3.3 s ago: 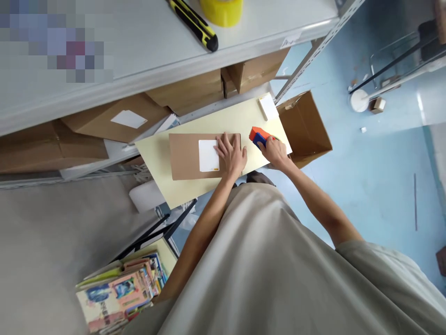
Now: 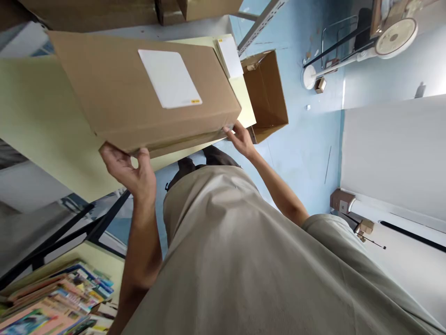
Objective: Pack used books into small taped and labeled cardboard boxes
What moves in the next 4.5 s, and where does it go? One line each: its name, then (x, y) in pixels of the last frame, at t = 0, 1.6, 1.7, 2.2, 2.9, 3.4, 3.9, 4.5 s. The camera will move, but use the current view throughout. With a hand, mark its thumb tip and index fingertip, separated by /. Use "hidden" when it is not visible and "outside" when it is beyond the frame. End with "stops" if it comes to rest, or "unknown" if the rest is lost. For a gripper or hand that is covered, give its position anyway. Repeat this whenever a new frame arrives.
small taped cardboard box: (150, 91) (183, 87) (189, 81) stops
white adhesive label: (230, 56) (230, 56) (230, 56) (227, 53) (242, 78) (246, 93) (278, 63) (258, 71)
left hand: (145, 151)/(125, 133) (162, 147)/(151, 141) (143, 141)/(123, 132) (193, 89)/(175, 71) (229, 92)/(224, 80) (232, 93)/(226, 80) (263, 66)/(252, 82) (243, 88)/(232, 96)
right hand: (219, 125)/(223, 128) (230, 96)/(219, 83) (222, 81)/(214, 52) (218, 72)/(210, 45) (245, 96)/(238, 103) (250, 111)/(247, 117) (270, 53)/(264, 59) (255, 53)/(252, 57)

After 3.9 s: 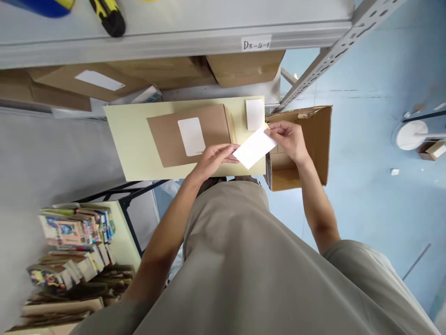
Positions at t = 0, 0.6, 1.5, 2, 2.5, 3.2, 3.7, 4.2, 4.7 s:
white adhesive label: (254, 147) (216, 154) (96, 166) (100, 175) (112, 168) (133, 153) (170, 163) (167, 179) (190, 140)
left hand: (237, 146)/(242, 149) (202, 162)/(206, 160) (120, 179)/(133, 176) (114, 161)/(113, 163) (74, 128)/(71, 137) (126, 155)/(142, 161) (162, 167)/(169, 171) (174, 177)/(180, 178) (186, 142)/(186, 145)
right hand: (264, 130)/(265, 131) (233, 133)/(239, 131) (107, 181)/(126, 175) (116, 170)/(134, 172) (120, 172)/(146, 173) (152, 182)/(157, 180) (183, 161)/(193, 164) (182, 188)/(181, 191) (194, 138)/(206, 141)

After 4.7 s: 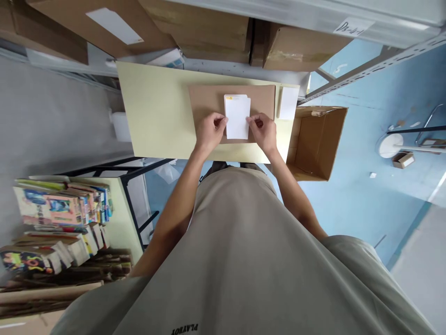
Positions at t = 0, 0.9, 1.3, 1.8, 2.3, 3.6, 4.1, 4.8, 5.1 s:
left hand: (227, 119)/(225, 122) (225, 115)/(227, 119) (225, 116)/(227, 120) (226, 116)/(227, 120) (238, 117)/(235, 108) (235, 131)/(234, 106) (236, 140)/(233, 116) (234, 129)/(231, 100) (232, 138)/(232, 115)
right hand: (244, 115)/(247, 122) (246, 109)/(247, 115) (246, 110)/(247, 116) (246, 109)/(247, 116) (240, 120)/(238, 110) (238, 140)/(233, 121) (233, 115)/(232, 96) (240, 134)/(239, 116) (236, 119)/(237, 99)

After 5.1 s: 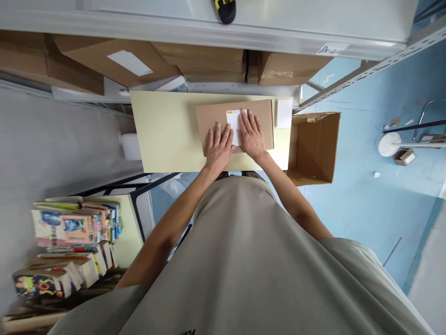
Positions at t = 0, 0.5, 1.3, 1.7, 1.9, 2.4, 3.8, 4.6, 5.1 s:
small taped cardboard box: (236, 127) (236, 127) (236, 127) (236, 127) (236, 127) (236, 127) (236, 127) (231, 128) (237, 147)
left hand: (235, 148)/(234, 128) (234, 147)/(234, 128) (236, 144)/(234, 127) (236, 143)/(234, 128) (236, 144)/(234, 127) (237, 144)/(234, 126) (237, 133)/(232, 111) (206, 155)/(204, 144) (210, 152)/(206, 153)
right hand: (237, 130)/(237, 113) (239, 143)/(236, 128) (239, 142)/(236, 128) (239, 143)/(236, 127) (239, 142)/(236, 127) (239, 143)/(236, 127) (245, 158)/(240, 144) (267, 146)/(266, 136) (277, 142)/(272, 138)

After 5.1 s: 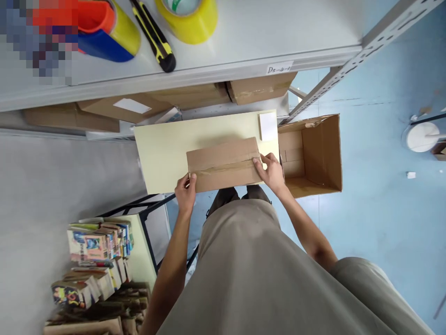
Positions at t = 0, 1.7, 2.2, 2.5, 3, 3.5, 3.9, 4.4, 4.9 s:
small taped cardboard box: (225, 165) (301, 218) (302, 205) (292, 193) stops
white adhesive label: hidden (305, 213) (308, 201) hidden hidden hidden hidden hidden hidden
left hand: (192, 175)/(193, 175) (290, 229)/(288, 227) (294, 216)/(291, 212) (294, 216)/(289, 210) (270, 232)/(268, 227) (196, 286)/(200, 265) (142, 307)/(151, 285) (85, 301)/(105, 280) (77, 292)/(82, 285)
right hand: (254, 159)/(254, 154) (324, 227)/(325, 228) (322, 209)/(322, 207) (324, 209)/(325, 203) (303, 222)/(302, 217) (214, 259)/(216, 242) (146, 284)/(157, 264) (86, 256)/(99, 242) (88, 252)/(90, 244)

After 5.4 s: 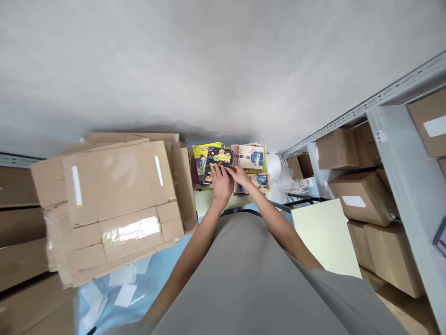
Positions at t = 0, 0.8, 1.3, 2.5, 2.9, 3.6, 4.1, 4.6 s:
black 365 book: (219, 163) (326, 205) (396, 272) (386, 279) (386, 278) (358, 306) (356, 297) (342, 288)
left hand: (233, 178)/(222, 165) (305, 200)/(298, 197) (373, 260)/(356, 245) (368, 262)/(352, 254) (364, 278)/(353, 265) (335, 287)/(321, 276) (334, 307)/(335, 289) (327, 277)/(313, 265)
right hand: (222, 165)/(225, 170) (330, 214)/(322, 211) (392, 279)/(375, 265) (385, 277)/(362, 262) (370, 284)/(359, 260) (369, 310)/(348, 285) (342, 289)/(332, 275) (348, 287)/(334, 265)

